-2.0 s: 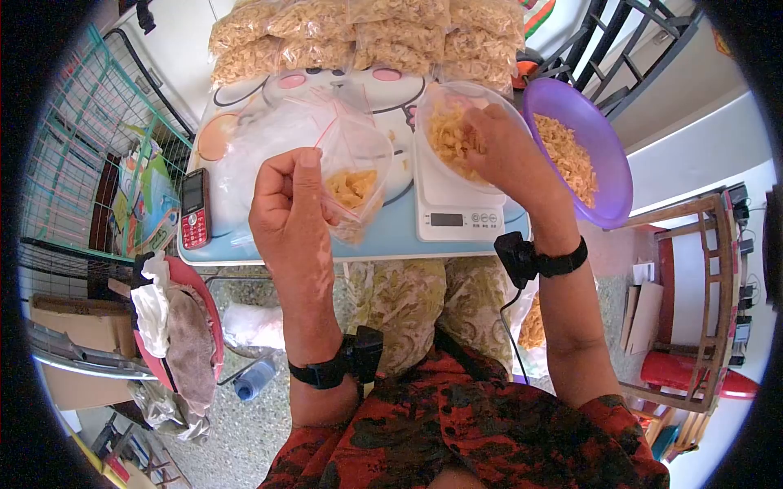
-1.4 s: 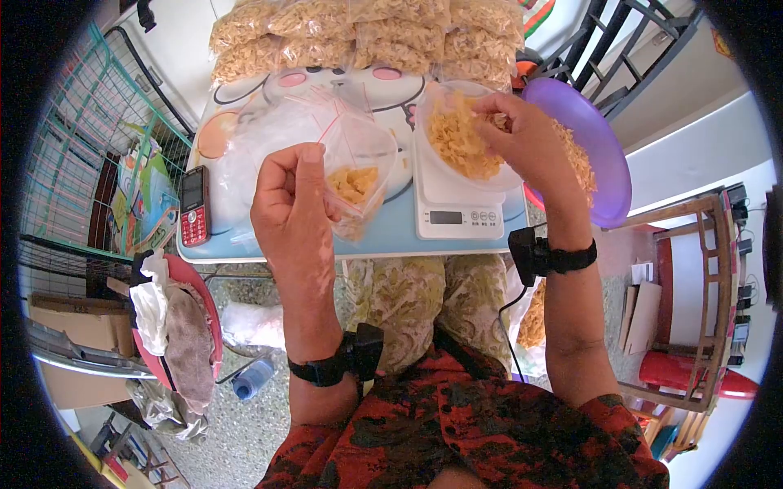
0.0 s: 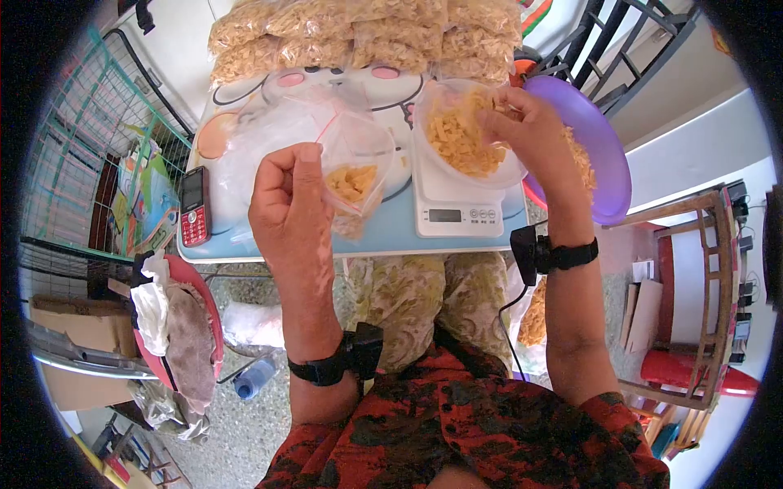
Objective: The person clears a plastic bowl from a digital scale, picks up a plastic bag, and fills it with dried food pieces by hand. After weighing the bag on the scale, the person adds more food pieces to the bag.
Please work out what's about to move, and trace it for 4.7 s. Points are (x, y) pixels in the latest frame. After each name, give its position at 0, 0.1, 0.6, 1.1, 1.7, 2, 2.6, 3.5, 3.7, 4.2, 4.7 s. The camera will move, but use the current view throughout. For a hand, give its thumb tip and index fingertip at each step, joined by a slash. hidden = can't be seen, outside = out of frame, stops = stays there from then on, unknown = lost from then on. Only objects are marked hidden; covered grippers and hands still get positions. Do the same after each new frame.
clear zip bag with dried food pieces: (355, 177) (355, 177) (367, 177) (367, 180) (350, 192) (349, 199) (346, 201) (343, 203) (340, 206) (353, 211) (346, 211)
handful of dried yellow food pieces: (487, 110) (488, 99) (494, 85) (411, 101) (348, 158) (348, 165) (342, 180) (354, 190) (351, 189) hidden hidden
right hand: (484, 112)/(484, 112) (489, 100)/(486, 100) (504, 89)/(493, 76) (409, 120)/(409, 97) (373, 179)/(371, 159) (367, 184)/(368, 162) (365, 191)/(349, 170) (357, 207)/(350, 168) (350, 201)/(349, 176) (350, 195)/(355, 181) (350, 185)/(348, 174)

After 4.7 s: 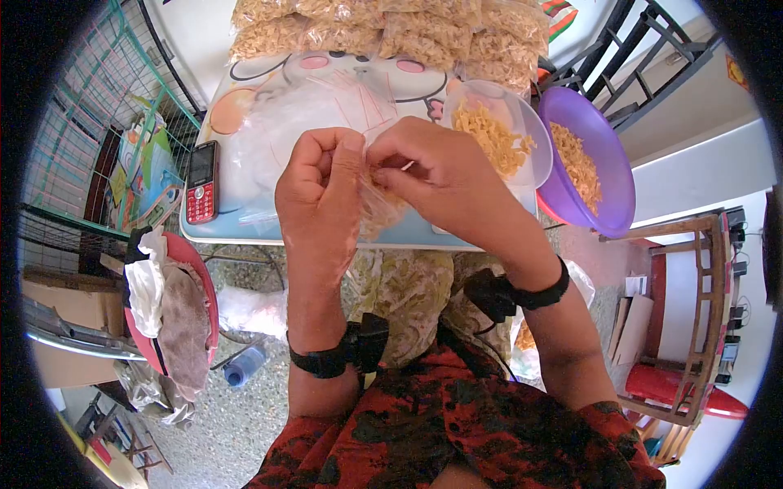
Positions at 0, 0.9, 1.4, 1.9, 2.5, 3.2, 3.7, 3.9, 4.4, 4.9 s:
clear zip bag with dried food pieces: (379, 198) (373, 205) (363, 186) (369, 188) (400, 192) (398, 184) (400, 165) (414, 147) (431, 110) (424, 104)
left hand: (353, 135)/(358, 140) (363, 150)/(365, 156) (335, 135)/(340, 141) (334, 134)/(339, 140) (371, 135)/(376, 142) (364, 136)/(371, 145) (356, 120)/(364, 129) (378, 106)/(378, 117) (402, 67)/(398, 74) (395, 74)/(391, 80)
right hand: (386, 173)/(385, 161) (369, 215)/(370, 192) (369, 209)/(374, 198) (386, 210)/(385, 197) (424, 164)/(423, 135) (432, 162)/(431, 146) (478, 171)/(475, 157) (543, 154)/(540, 140) (564, 141)/(566, 122) (486, 141)/(484, 101)

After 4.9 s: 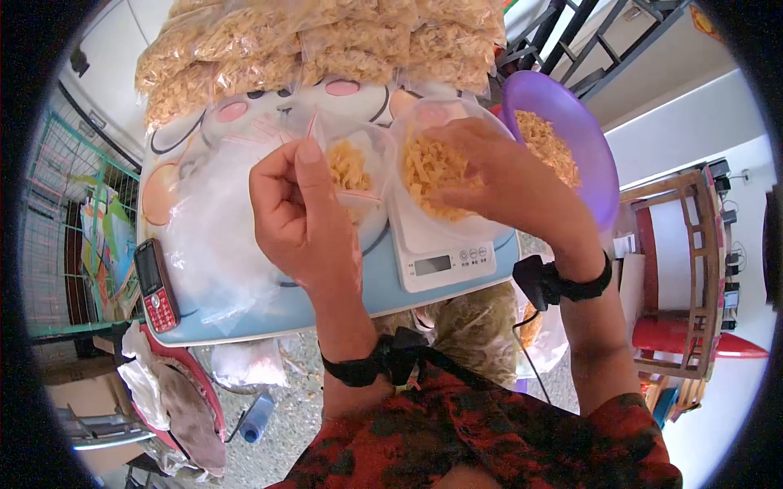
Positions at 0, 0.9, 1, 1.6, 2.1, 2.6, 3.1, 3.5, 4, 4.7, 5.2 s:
clear zip bag with dried food pieces: (355, 174) (347, 181) (345, 182) (346, 185) (345, 194) (353, 193) (343, 195) (354, 193) (356, 193) (346, 195) (347, 195)
handful of dried yellow food pieces: hidden hidden hidden hidden hidden hidden (482, 142) (491, 130) (483, 151) (452, 153) (479, 145)
left hand: (305, 145)/(305, 149) (295, 162)/(299, 163) (294, 163)/(298, 164) (295, 167)/(300, 167) (284, 184)/(286, 180) (293, 168)/(294, 169) (283, 170)/(286, 170) (295, 168)/(297, 172) (302, 167)/(304, 169) (288, 170)/(291, 172) (288, 169)/(293, 169)
right hand: (445, 187)/(436, 134) (481, 171)/(478, 137) (484, 168)/(481, 132) (464, 177)/(460, 149) (476, 162)/(480, 146) (438, 167)/(441, 129) (465, 149)/(464, 140) (513, 123)/(498, 117) (467, 163)/(472, 146) (445, 187)/(442, 151) (474, 147)/(470, 139)

